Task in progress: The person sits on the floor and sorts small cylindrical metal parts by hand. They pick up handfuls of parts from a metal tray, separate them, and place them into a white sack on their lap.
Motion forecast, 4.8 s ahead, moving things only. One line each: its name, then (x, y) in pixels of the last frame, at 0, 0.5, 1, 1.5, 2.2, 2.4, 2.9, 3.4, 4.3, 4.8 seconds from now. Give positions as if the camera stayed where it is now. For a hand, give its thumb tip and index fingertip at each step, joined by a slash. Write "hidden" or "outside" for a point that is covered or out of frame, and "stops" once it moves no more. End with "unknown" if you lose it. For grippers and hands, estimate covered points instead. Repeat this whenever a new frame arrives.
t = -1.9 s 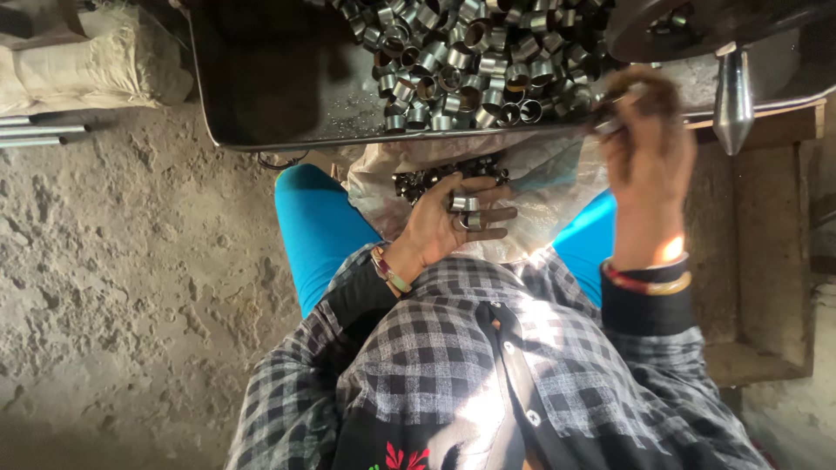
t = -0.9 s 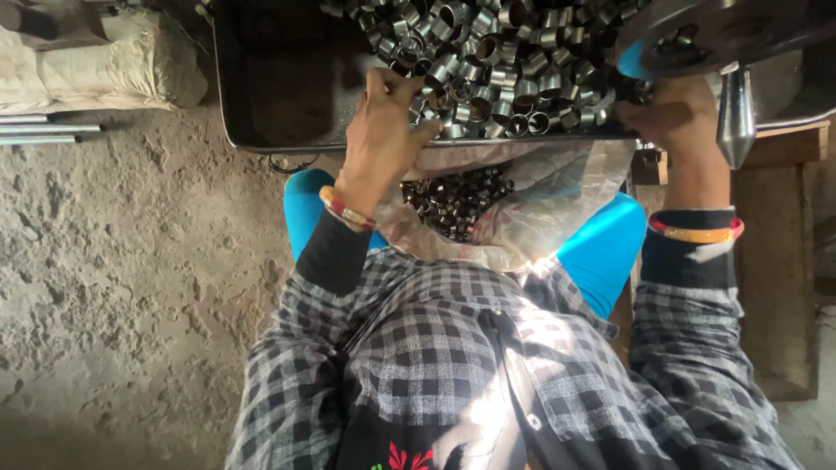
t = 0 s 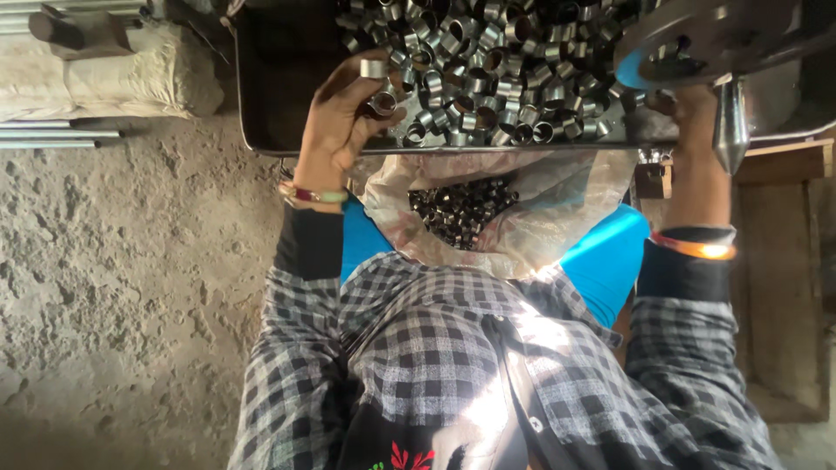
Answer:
handful of steel rings: (379, 89) (457, 165) (479, 212) (469, 218) (471, 224) (473, 224) (475, 216) (488, 222) (490, 215) (498, 215)
handful of steel rings: hidden (639, 172) (508, 203) hidden hidden hidden hidden hidden hidden hidden
handful of steel rings: hidden hidden hidden hidden hidden hidden (652, 111) (528, 208) (551, 195) (584, 193)
left hand: (377, 80)/(385, 55) (438, 151)/(462, 137) (471, 199)/(491, 203) (470, 200)/(493, 198) (472, 207)/(497, 203) (471, 204)/(494, 196) (458, 191)/(493, 182) (493, 193)/(508, 186) (475, 190)/(501, 191) (489, 240)/(513, 193)
right hand: (675, 65)/(678, 54) (690, 157)/(659, 171) (509, 221)/(515, 206) (484, 229)/(482, 202) (596, 133)/(617, 87) (597, 121)/(620, 74) (665, 74)/(666, 55) (537, 196)/(529, 184) (564, 195)/(561, 185) (610, 193)/(598, 187)

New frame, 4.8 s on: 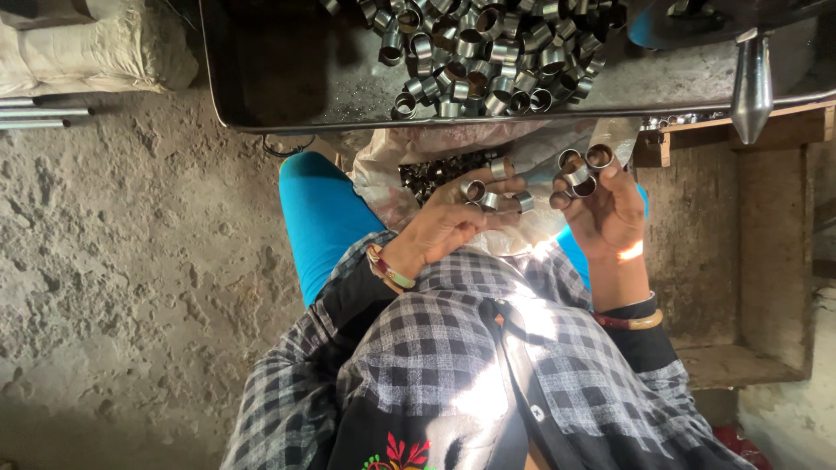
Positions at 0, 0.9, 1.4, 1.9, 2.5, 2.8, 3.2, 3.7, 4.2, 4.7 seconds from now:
handful of steel rings: (492, 193) (471, 202) (476, 206) (460, 203) hidden hidden hidden hidden hidden hidden
handful of steel rings: (583, 170) (499, 199) (512, 203) hidden hidden hidden hidden hidden hidden hidden
handful of steel rings: hidden hidden hidden hidden hidden (386, 52) (475, 145) (485, 179) (461, 200) hidden
handful of steel rings: hidden hidden hidden hidden hidden hidden (584, 120) (535, 177) (548, 188) (551, 182)
left hand: (483, 220)/(508, 170) (471, 174)/(498, 179) (477, 175)/(504, 176) (477, 190)/(484, 173) (416, 92)/(422, 62) (386, 33)/(391, 16) (451, 107)/(487, 110) (484, 158)/(501, 156) (466, 194)/(474, 187) (450, 157)/(460, 149)
right hand: (610, 169)/(597, 163) (512, 215)/(509, 199) (500, 210)/(518, 157) (570, 115)/(621, 60) (595, 84)/(608, 24) (629, 31)/(634, 22) (622, 103)/(589, 88) (524, 186)/(522, 169) (556, 181)/(546, 174) (580, 161)/(565, 168)

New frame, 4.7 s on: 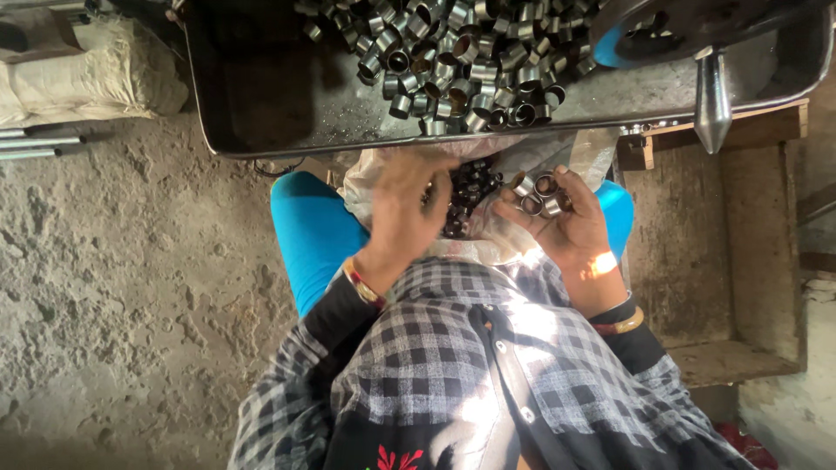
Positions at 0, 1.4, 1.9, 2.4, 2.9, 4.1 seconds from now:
handful of steel rings: (538, 195) (517, 212) (510, 202) (530, 200) hidden hidden
handful of steel rings: hidden (452, 179) (471, 209) (463, 213) hidden hidden
left hand: (437, 176)/(447, 167) (431, 158)/(460, 136) (443, 176)/(483, 183) (480, 211)/(483, 207) (462, 203)/(476, 194) (391, 107)/(391, 67)
right hand: (565, 174)/(551, 181) (538, 200)/(503, 185) (511, 222)/(509, 163) (523, 215)/(519, 169) (588, 171)/(596, 144) (587, 66)/(591, 56)

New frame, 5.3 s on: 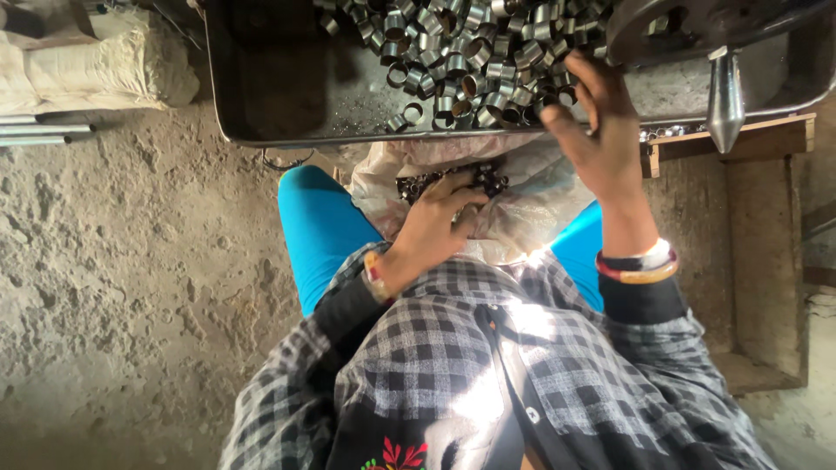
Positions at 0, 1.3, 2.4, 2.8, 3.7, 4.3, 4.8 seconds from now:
handful of steel rings: hidden (360, 64) (365, 50) (365, 41) (459, 200) hidden hidden
handful of steel rings: hidden (643, 81) (647, 80) (638, 86) (597, 171) (479, 220) (526, 223)
left hand: (470, 206)/(483, 192) (357, 45)/(374, 34) (365, 38)/(360, 15) (344, 26)/(353, 2) (451, 191)/(459, 169) (453, 178)/(480, 186) (512, 224)/(518, 231)
right hand: (545, 113)/(578, 54) (691, 33)/(665, 29) (682, 33)/(665, 43) (679, 40)/(661, 38) (620, 148)/(603, 151) (487, 218)/(463, 205) (548, 228)/(526, 183)

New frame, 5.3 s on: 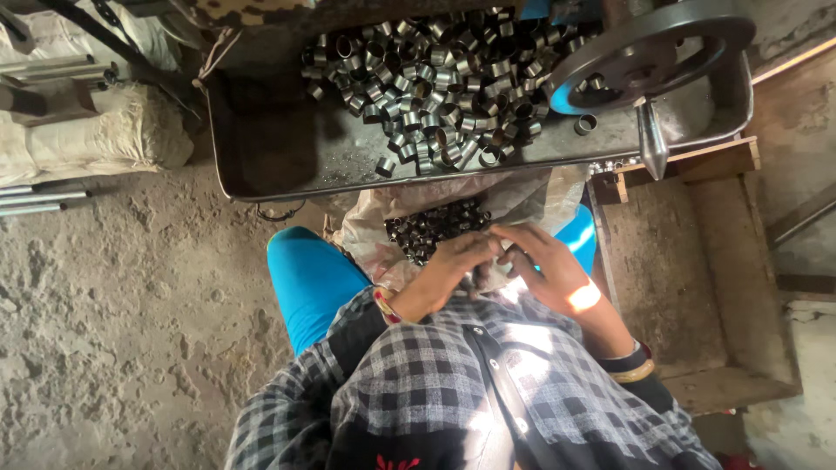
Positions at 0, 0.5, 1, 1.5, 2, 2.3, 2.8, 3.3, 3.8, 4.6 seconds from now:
handful of steel rings: (500, 258) (760, 174) hidden hidden hidden hidden hidden hidden hidden hidden
handful of steel rings: hidden hidden (364, 137) (367, 140) (369, 134) (370, 139) (372, 172) (424, 239) (442, 247) (436, 245)
handful of steel rings: hidden hidden hidden hidden hidden hidden (631, 115) (518, 205) (492, 255) (470, 266)
left hand: (494, 251)/(496, 261) (442, 200)/(441, 193) (373, 124)/(367, 123) (371, 118)/(368, 120) (372, 119)/(368, 120) (372, 118)/(368, 120) (351, 139)/(373, 138) (410, 212)/(443, 205) (469, 247)/(463, 234) (445, 247)/(436, 228)
right hand: (512, 262)/(494, 225) (718, 178)/(736, 165) outside (807, 31)/(813, 28) (647, 84)/(651, 82) (607, 98)/(610, 96) (675, 74)/(649, 76) (541, 172)/(507, 185) (496, 226)/(473, 229) (459, 243)/(460, 234)

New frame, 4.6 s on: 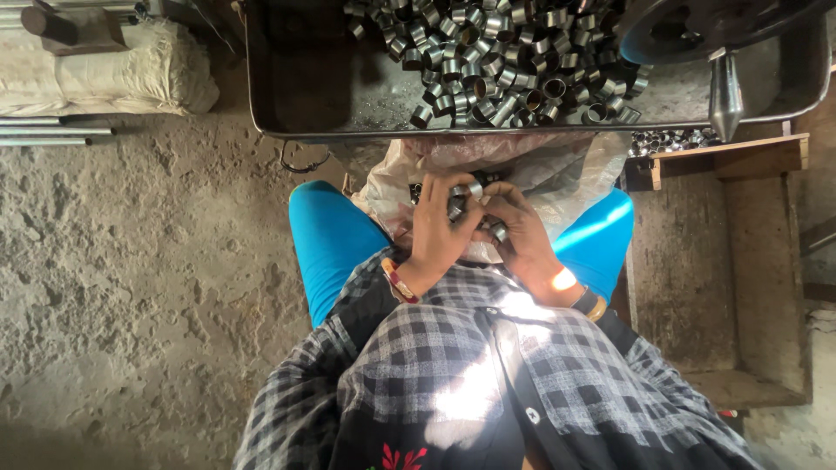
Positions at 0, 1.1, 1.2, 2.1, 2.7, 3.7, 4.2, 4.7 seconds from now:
handful of steel rings: (495, 226) (522, 209) (522, 203) hidden hidden hidden hidden hidden
handful of steel rings: hidden hidden hidden hidden (414, 67) (481, 198) (458, 181) hidden
handful of steel rings: hidden hidden hidden hidden (656, 90) (541, 192) (543, 215) (522, 214)
left hand: (474, 202)/(466, 180) (443, 164)/(446, 154) (446, 138)/(443, 131) (446, 118)/(418, 71) (417, 72)/(413, 45) (485, 184)/(494, 165) (475, 167)/(475, 149) (429, 116)/(442, 71)
right hand: (486, 201)/(488, 192) (574, 170)/(516, 170) (582, 168)/(516, 167) (587, 108)/(635, 64) (683, 43)/(667, 51) (544, 173)/(526, 154) (561, 184)/(527, 179) (546, 185)/(505, 178)

